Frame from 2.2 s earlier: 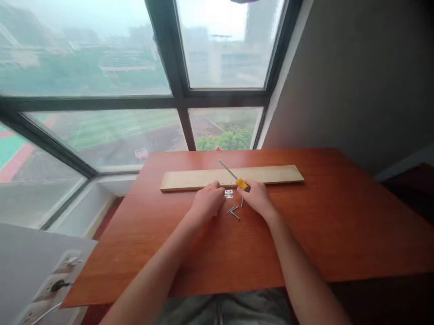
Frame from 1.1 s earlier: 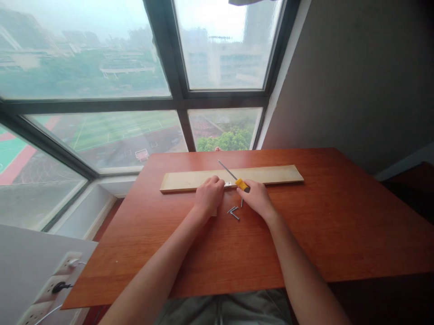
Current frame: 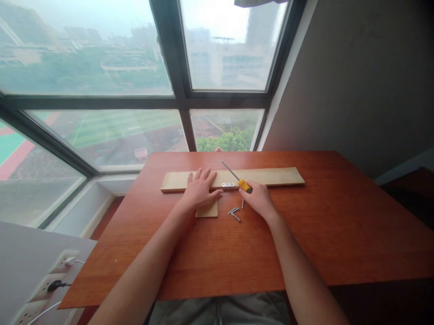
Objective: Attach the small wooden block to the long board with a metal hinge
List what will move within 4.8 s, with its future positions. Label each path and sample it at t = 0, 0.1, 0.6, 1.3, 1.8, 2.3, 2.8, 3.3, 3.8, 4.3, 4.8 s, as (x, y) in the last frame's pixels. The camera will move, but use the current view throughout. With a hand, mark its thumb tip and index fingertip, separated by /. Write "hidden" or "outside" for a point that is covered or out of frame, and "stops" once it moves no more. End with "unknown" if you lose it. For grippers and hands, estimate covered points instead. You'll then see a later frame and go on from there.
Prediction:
silver screw: (231, 210) (231, 210) (231, 210) (231, 210) hidden hidden hidden (218, 185) (223, 189) stops
left hand: (222, 191)/(217, 173) (222, 191)/(216, 173) (220, 196)/(215, 179) (218, 197)/(214, 181) (236, 209)/(233, 208) (236, 210)/(236, 213) (235, 208)/(235, 213) (217, 186)/(219, 186) (221, 189)/(224, 190) (222, 191)/(225, 189) (237, 209)/(237, 211)

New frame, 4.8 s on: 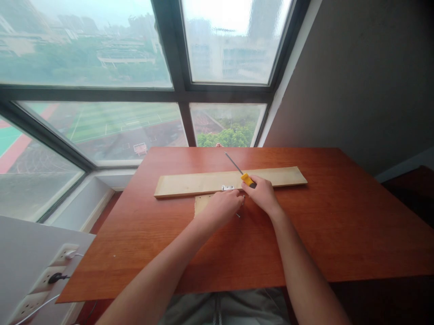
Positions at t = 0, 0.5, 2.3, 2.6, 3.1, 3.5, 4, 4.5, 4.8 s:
yellow and black screwdriver: (244, 177) (244, 177) (249, 165) (246, 155) (243, 161) (235, 167) (230, 168) stops
left hand: (237, 205)/(237, 208) (236, 205)/(240, 206) (221, 194)/(219, 176) stops
right hand: (244, 184)/(245, 187) (244, 183)/(246, 187) (254, 179)/(251, 165) (257, 158)/(258, 148) (251, 141)/(254, 130) (237, 150)/(237, 141) (228, 151)/(231, 146) (227, 159)/(225, 151) (227, 155)/(230, 150)

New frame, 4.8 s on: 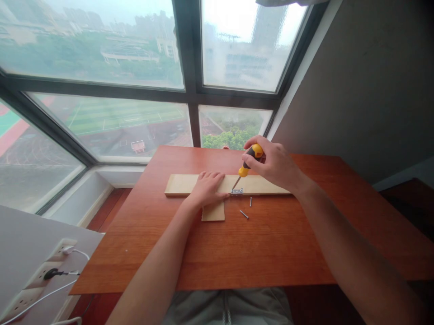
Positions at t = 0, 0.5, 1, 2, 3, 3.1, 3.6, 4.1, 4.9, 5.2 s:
yellow and black screwdriver: (244, 170) (259, 167) (259, 168) (253, 167) (255, 169) (255, 168) stops
small wooden block: (213, 210) (213, 210) (213, 210) (213, 210) (213, 210) (213, 210) (217, 211) (222, 212) stops
right hand: (243, 156)/(246, 152) (263, 151)/(264, 149) (263, 152)/(264, 149) (257, 152)/(250, 147) (261, 158)/(251, 150) (259, 154)/(254, 146) (261, 157)/(249, 144) (260, 155)/(250, 147) (255, 152)/(248, 144) (254, 147)/(252, 142)

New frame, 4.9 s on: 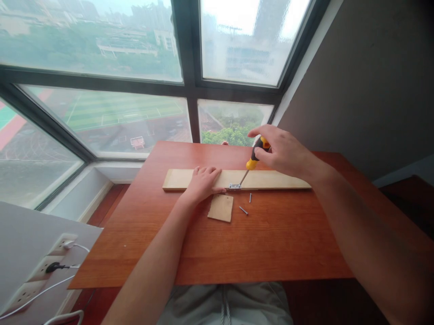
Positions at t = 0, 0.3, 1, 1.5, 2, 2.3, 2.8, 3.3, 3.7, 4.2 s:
right hand: (255, 148)/(248, 139) (253, 142)/(252, 137) (254, 147)/(247, 136) (246, 147)/(250, 146) (248, 146)/(251, 141) (257, 152)/(246, 143) (256, 153)/(245, 141) (254, 151)/(251, 148) (252, 148)/(253, 145) (251, 149)/(248, 141)

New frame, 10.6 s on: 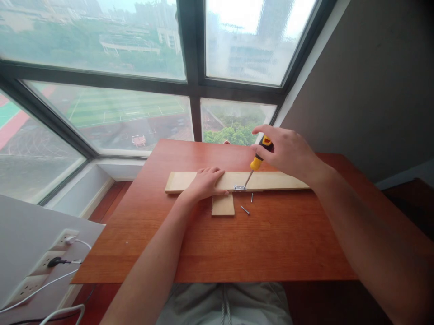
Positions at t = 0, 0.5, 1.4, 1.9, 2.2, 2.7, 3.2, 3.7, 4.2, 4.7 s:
yellow and black screwdriver: (256, 162) (257, 163) (252, 162) (250, 164) (248, 163) (247, 164) stops
right hand: (255, 147)/(253, 135) (254, 145)/(255, 139) (258, 146)/(254, 134) (254, 148)/(251, 138) (246, 149)/(248, 141) (249, 149)/(248, 146) (251, 157)/(242, 150) (244, 148)/(247, 142) (247, 150)/(243, 143) (246, 154)/(238, 141)

